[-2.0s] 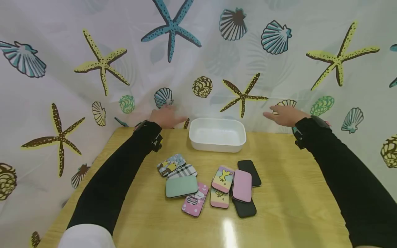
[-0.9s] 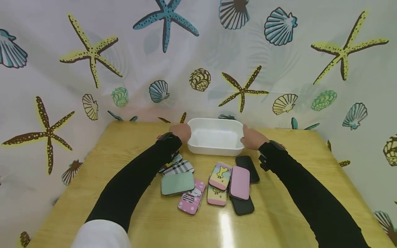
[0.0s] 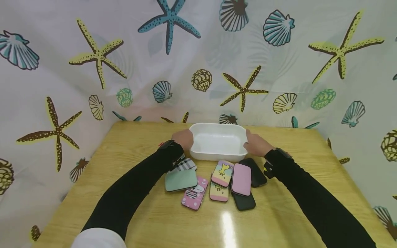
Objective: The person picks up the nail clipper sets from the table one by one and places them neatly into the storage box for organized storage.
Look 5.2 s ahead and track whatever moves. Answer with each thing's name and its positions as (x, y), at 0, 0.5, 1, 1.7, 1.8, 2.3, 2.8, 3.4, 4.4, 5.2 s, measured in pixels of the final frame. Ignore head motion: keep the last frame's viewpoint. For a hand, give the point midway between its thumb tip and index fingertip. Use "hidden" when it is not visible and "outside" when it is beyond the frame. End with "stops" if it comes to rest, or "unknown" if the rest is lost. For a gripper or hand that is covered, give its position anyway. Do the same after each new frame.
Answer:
black nail clipper case: (254, 172) (254, 172) (252, 168) (259, 170) (261, 165) (239, 133) (229, 143) stops
right hand: (245, 135) (250, 140) (247, 168) (254, 169) (255, 164) (235, 135) (225, 144) (228, 147) (235, 171) (234, 169)

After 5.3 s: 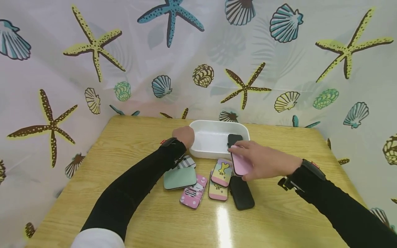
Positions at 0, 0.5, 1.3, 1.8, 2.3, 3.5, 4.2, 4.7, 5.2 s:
plain pink nail clipper case: (241, 163) (223, 137) (218, 144) (219, 145) stops
black nail clipper case: (242, 193) (242, 193) (242, 193) (242, 193) (242, 193) (241, 194) (246, 195) (238, 156) (215, 136)
right hand: (234, 161) (218, 137) (214, 144) (215, 146) (216, 146) (236, 190) (240, 191) (233, 155) (211, 135)

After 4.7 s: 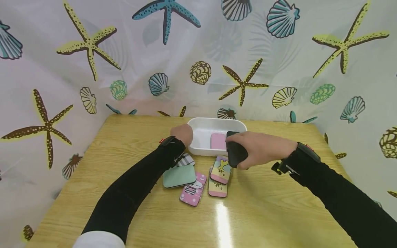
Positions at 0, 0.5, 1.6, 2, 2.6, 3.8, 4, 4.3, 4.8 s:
black nail clipper case: (236, 153) (214, 133) (201, 141) stops
pastel giraffe nail clipper case: (221, 169) (221, 169) (221, 169) (221, 169) (221, 169) (220, 172) (221, 172) (222, 174) (227, 158)
right hand: (231, 153) (209, 133) (199, 142) (199, 143) (207, 140) (215, 174) (215, 175) (217, 177) (220, 159)

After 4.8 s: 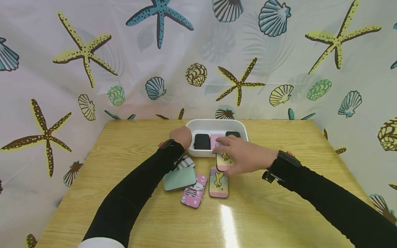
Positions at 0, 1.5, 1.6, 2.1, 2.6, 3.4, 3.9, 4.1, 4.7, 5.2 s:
pastel giraffe nail clipper case: (225, 158) (231, 141) (231, 141) (234, 142) stops
pastel giraffe nail clipper case: (218, 183) (218, 183) (218, 183) (218, 183) (218, 183) (218, 182) (217, 163) (218, 149) (217, 138) (217, 141)
right hand: (219, 160) (227, 144) (227, 144) (224, 141) (212, 172) (212, 182) (212, 163) (212, 151) (213, 139) (212, 143)

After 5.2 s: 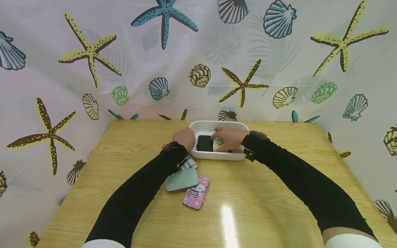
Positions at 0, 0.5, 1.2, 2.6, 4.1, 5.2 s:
mint green nail clipper case: (182, 180) (182, 180) (182, 180) (182, 180) (187, 180) (208, 133)
left hand: (192, 136) (192, 135) (191, 135) (197, 140) (192, 182) (213, 133)
right hand: (214, 144) (215, 145) (226, 139) (245, 133) stops

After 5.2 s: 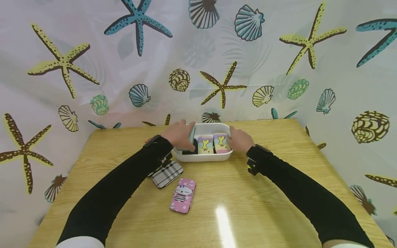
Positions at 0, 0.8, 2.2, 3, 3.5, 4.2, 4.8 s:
mint green nail clipper case: (191, 136) (192, 143) (189, 144) (189, 144) hidden hidden hidden
pink polka-dot cat case: (183, 196) (183, 196) (184, 197) (194, 183) (207, 154) (221, 140) (223, 144)
left hand: (196, 135) (197, 146) (194, 188) (202, 179) (214, 152) (223, 140) (227, 144)

